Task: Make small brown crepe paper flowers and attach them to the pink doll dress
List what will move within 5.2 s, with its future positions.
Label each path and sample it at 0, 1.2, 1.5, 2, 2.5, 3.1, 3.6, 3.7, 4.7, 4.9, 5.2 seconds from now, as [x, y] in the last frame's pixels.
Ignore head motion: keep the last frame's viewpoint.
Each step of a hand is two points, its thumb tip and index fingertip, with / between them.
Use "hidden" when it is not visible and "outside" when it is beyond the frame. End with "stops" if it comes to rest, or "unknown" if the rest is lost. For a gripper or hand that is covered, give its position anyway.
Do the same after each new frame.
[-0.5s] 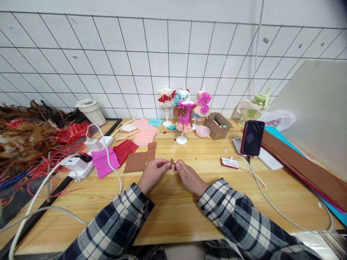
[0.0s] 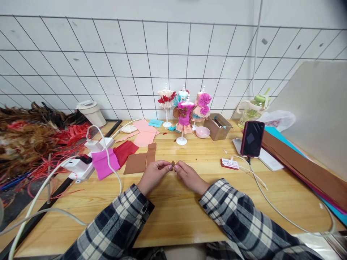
black metal thread snips: hidden hidden [186, 159] [201, 155] stops
left hand: [174, 167]/[173, 168] [172, 166]/[171, 167] [170, 163]/[173, 163] [174, 166]/[173, 165] [174, 165]/[171, 165] [174, 165]/[172, 166] [176, 167]/[174, 170] [175, 167]/[174, 168] [176, 169]/[173, 159] stops
right hand: [175, 166]/[177, 172] [174, 165]/[177, 172] [182, 160]/[183, 160] [175, 167]/[174, 166] [176, 166]/[175, 166] [176, 167]/[177, 167] [175, 168]/[176, 168] [176, 167]/[177, 168] [178, 167]/[177, 168] [179, 167]/[178, 168] [178, 164]/[177, 162]

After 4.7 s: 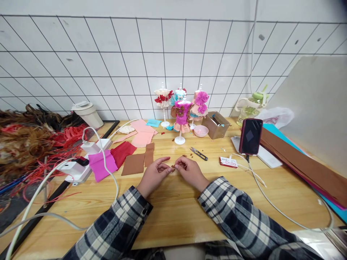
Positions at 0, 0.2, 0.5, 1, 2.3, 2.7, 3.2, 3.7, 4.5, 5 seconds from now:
left hand: [174, 169]/[171, 159] [175, 172]/[173, 162] [174, 170]/[171, 162] [172, 169]/[168, 160] [174, 172]/[170, 159] [173, 173]/[168, 157] [175, 173]/[173, 169] stops
right hand: [176, 167]/[175, 168] [177, 166]/[176, 167] [175, 164]/[175, 161] [175, 169]/[174, 170] [173, 170]/[176, 171] [173, 170]/[173, 171] [173, 175]/[175, 174] [173, 173]/[174, 174] [175, 169]/[176, 170] [175, 167]/[176, 168]

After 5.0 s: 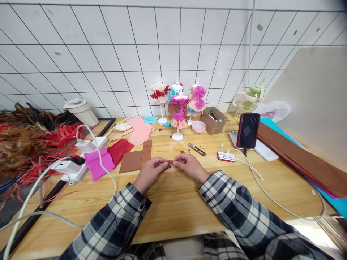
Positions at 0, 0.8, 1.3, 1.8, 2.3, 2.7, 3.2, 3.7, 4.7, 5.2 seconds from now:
small brown crepe paper flower: [170, 162] [169, 163] [171, 163] [168, 162] [169, 166] [171, 162] [170, 163] [169, 160] [177, 119] [178, 119]
left hand: [170, 164]/[170, 164] [170, 163]/[169, 163] [171, 165]/[169, 162] [172, 166]/[167, 158] [173, 170]/[169, 158] [173, 167]/[170, 164] [171, 166]/[171, 166] [171, 165]/[170, 165] [176, 135]/[178, 136] [178, 135]/[178, 138]
right hand: [173, 163]/[174, 164] [170, 166]/[171, 166] [172, 165]/[173, 166] [171, 164]/[172, 165] [170, 166]/[171, 166] [173, 163]/[173, 163] [172, 164]/[172, 164] [171, 163]/[172, 161] [179, 119]/[186, 118] [181, 119]/[189, 121]

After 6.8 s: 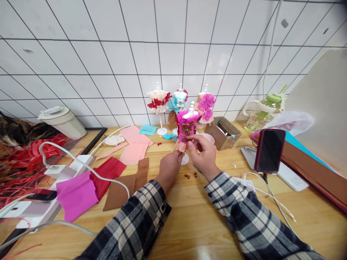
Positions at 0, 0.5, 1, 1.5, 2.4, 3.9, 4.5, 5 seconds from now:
narrow brown crepe paper strip: [142, 173] [142, 173] [143, 172] [158, 178] [159, 177] [158, 180] stops
thin white stick: [286, 211] [286, 211] [286, 211] [286, 211] [258, 187] [199, 193] [183, 204] [182, 203]
left hand: [183, 154]/[181, 155] [180, 157]/[179, 151] [148, 190]/[142, 181] [167, 199]/[163, 189] [175, 211]/[177, 202] [192, 216]/[190, 208] [180, 208]/[181, 206] [183, 201]/[182, 199]
right hand: [190, 143]/[188, 140] [194, 170]/[191, 163] [195, 175]/[191, 169] [231, 173]/[226, 168] [258, 185]/[258, 193] [200, 193]/[194, 187] [189, 212]/[185, 207] [190, 216]/[183, 210]

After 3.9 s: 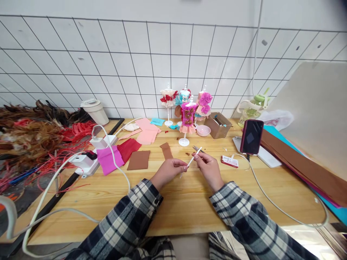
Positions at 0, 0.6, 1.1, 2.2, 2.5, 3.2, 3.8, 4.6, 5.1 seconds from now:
thin white stick: [194, 157] [183, 165] [183, 163] [182, 161] [178, 157] [176, 155] [177, 157] [178, 160] [179, 160]
left hand: [189, 168]/[188, 168] [181, 166]/[181, 167] [183, 162]/[183, 163] [184, 164]/[183, 161] [177, 160]/[177, 153] [174, 158]/[174, 152] [180, 162]/[180, 166] [178, 161]/[180, 162] [178, 162]/[181, 161]
right hand: [195, 156]/[191, 155] [187, 168]/[184, 166] [187, 169]/[183, 167] [234, 167]/[241, 166] [247, 154]/[253, 152] [185, 161]/[180, 160] [191, 151]/[192, 152] [181, 161]/[178, 161] [182, 161]/[178, 160]

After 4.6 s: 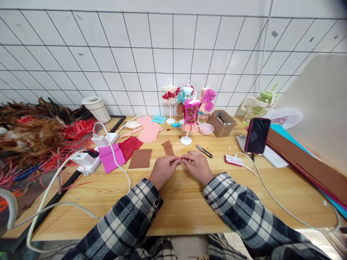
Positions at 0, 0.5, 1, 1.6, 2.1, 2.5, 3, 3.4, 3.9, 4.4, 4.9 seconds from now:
thin white stick: [181, 159] [181, 159] [180, 160] [180, 160] [182, 161] [187, 156] [198, 145] [219, 119] hidden hidden hidden
left hand: [180, 161]/[182, 161] [180, 161]/[183, 161] [179, 161]/[181, 162] [179, 162]/[181, 162] [179, 163]/[181, 164] [182, 165]/[183, 167] [178, 161]/[177, 163] [182, 164]/[180, 166] [182, 165]/[180, 168] [182, 168]/[181, 170] [184, 163]/[183, 157]
right hand: [183, 160]/[181, 160] [184, 160]/[180, 159] [183, 161]/[180, 160] [182, 162]/[180, 161] [184, 162]/[182, 162] [191, 152]/[191, 154] [203, 143]/[206, 144] [224, 118]/[226, 118] [217, 132]/[216, 126] [186, 165]/[185, 164] [187, 163]/[185, 163]

